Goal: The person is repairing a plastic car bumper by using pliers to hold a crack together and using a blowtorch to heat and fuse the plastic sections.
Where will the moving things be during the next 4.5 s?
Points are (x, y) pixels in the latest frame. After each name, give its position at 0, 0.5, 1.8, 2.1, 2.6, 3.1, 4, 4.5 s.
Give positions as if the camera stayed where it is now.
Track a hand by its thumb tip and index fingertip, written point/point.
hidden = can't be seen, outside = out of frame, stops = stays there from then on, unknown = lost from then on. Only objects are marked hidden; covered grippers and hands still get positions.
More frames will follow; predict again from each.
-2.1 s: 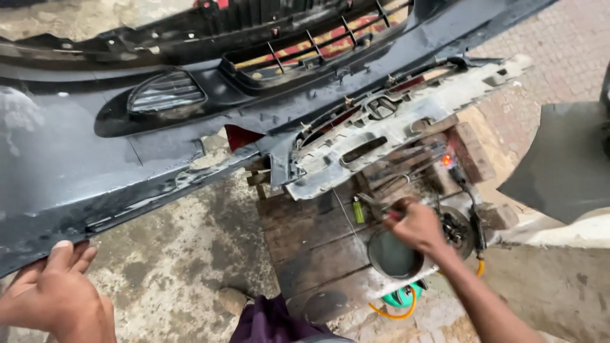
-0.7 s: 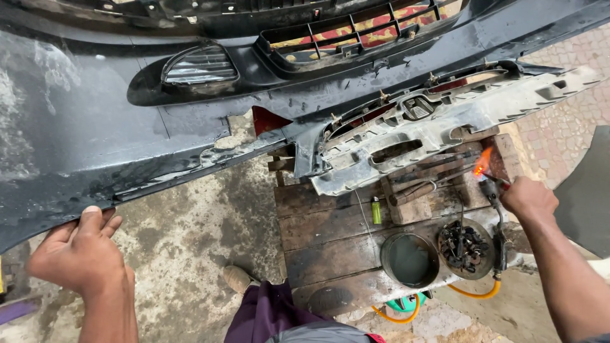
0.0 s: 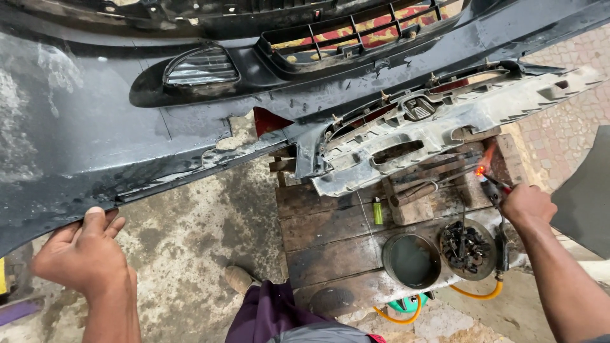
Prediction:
left hand: (99, 209)/(99, 219) (100, 211)/(98, 217) (99, 209)/(106, 222) (100, 210)/(105, 225) (103, 209)/(110, 233) (106, 206)/(112, 227) (104, 209)/(107, 225) (101, 207)/(99, 222)
right hand: (510, 195)/(514, 205) (509, 200)/(510, 210) (507, 198)/(515, 202) (509, 202)/(516, 205) (508, 199)/(512, 208) (504, 203)/(515, 207) (500, 203)/(514, 206) (496, 201)/(509, 209)

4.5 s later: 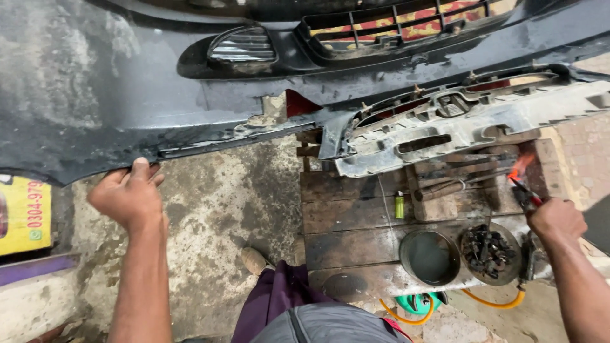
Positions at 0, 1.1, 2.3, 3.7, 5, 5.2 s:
left hand: (145, 166)/(142, 178) (145, 166)/(142, 174) (146, 165)/(145, 182) (145, 162)/(146, 181) (156, 177)/(159, 192) (159, 174)/(166, 195)
right hand: (530, 208)/(544, 218) (549, 210)/(547, 219) (539, 208)/(554, 212) (539, 210)/(540, 207) (545, 212)/(542, 220) (547, 211)/(543, 220)

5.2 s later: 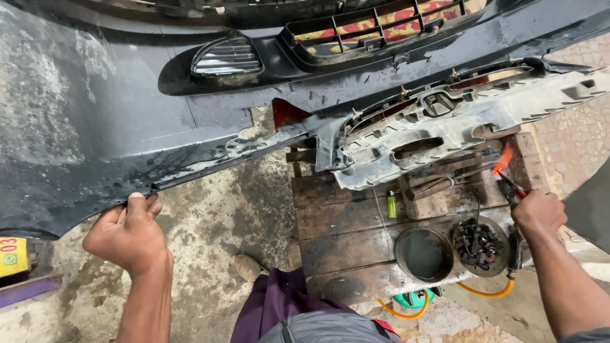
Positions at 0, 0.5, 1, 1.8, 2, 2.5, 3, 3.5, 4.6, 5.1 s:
dark grey car bumper with grille: (291, 87) (290, 84) (279, 71) (266, 59) (266, 59) (267, 61) (268, 61) (267, 60) (262, 66) (262, 66)
red-handled long-nose pliers: (515, 188) (463, 144) (402, 93) (193, 129) (191, 128) (188, 125) (187, 125) (187, 124) (182, 127) (182, 128)
small metal staple: (497, 170) hidden hidden (137, 147) (137, 147) (137, 150) (137, 150) (137, 152) hidden hidden
left hand: (139, 198)/(149, 220) (149, 181)/(151, 184) (162, 174)/(170, 174) (162, 164)/(162, 162) (163, 164)/(165, 163) (164, 165)/(166, 164) (163, 163)/(162, 162) stops

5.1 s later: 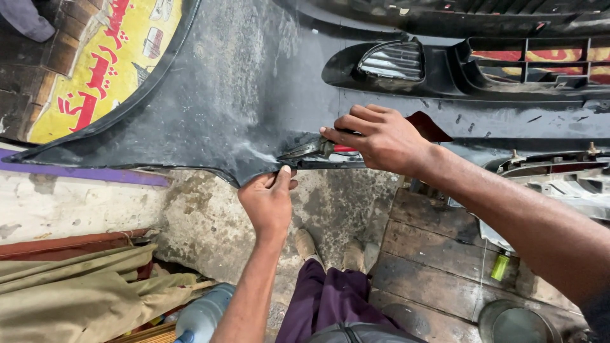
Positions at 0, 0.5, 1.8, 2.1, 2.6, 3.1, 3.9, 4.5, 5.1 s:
dark grey car bumper with grille: (433, 105) (434, 104) (435, 102) (435, 102) (452, 97) (454, 93) (457, 97) (451, 124) (451, 129)
red-handled long-nose pliers: (325, 148) (325, 147) (363, 114) (446, 96) (579, 122) (564, 123) outside outside outside
left hand: (288, 170)/(292, 169) (289, 170)/(292, 170) (290, 169)/(291, 170) (286, 167)/(289, 168) (288, 169)/(289, 176) (286, 166)/(285, 170) (285, 166)/(287, 173) (263, 162)/(263, 174) (260, 176)/(262, 181)
right hand: (346, 131)/(329, 135) (345, 132)/(330, 137) (395, 118)/(369, 107) (469, 108)/(453, 93) (584, 129)/(603, 135) (574, 133)/(584, 137) outside outside outside

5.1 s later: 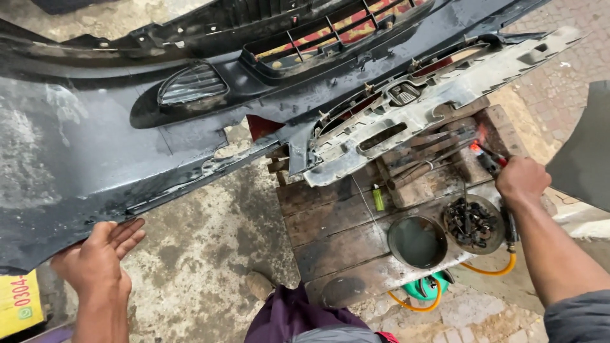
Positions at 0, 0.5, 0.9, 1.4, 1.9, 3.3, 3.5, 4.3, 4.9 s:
dark grey car bumper with grille: (263, 103) (264, 100) (261, 86) (268, 82) (268, 84) (257, 88) (261, 86) (245, 97) (232, 96)
red-handled long-nose pliers: (497, 159) (487, 154) (447, 95) (478, 19) (483, 72) (448, 112) (452, 113) (370, 144) (344, 153)
left hand: (115, 224)/(119, 228) (121, 221)/(117, 223) (131, 223)/(128, 223) (161, 208)/(169, 206) (174, 195)/(191, 199) (153, 198)/(163, 195) (156, 200)/(166, 196) (145, 192)/(152, 198) (125, 187)/(137, 193)
right hand: (517, 164)/(505, 180) (476, 150)/(473, 155) (455, 74)/(439, 85) (474, 13)/(459, 18) (484, 60)/(467, 73) (418, 110)/(421, 108) (431, 99)/(436, 120) (366, 155)/(376, 145) (340, 163)/(347, 153)

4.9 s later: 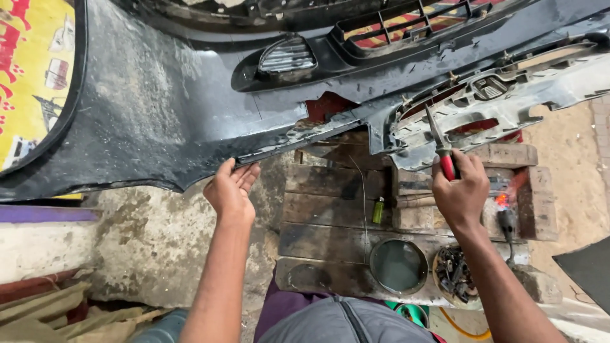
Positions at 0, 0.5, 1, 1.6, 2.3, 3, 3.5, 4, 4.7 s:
dark grey car bumper with grille: (340, 81) (338, 75) (339, 76) (355, 77) (358, 82) stops
red-handled long-nose pliers: (443, 152) (444, 150) (479, 175) (543, 217) (535, 220) stops
left hand: (231, 157)/(237, 164) (237, 160)/(236, 162) (241, 161)/(237, 161) (222, 164)/(226, 171) (225, 167)/(227, 174) stops
right hand: (437, 161)/(447, 152) (432, 158)/(444, 151) (466, 179)/(489, 172) (555, 235)/(547, 218) (536, 228)/(533, 235) (539, 234)/(535, 238) (535, 231)/(533, 236) (530, 228)/(531, 237) (530, 231)/(538, 242)

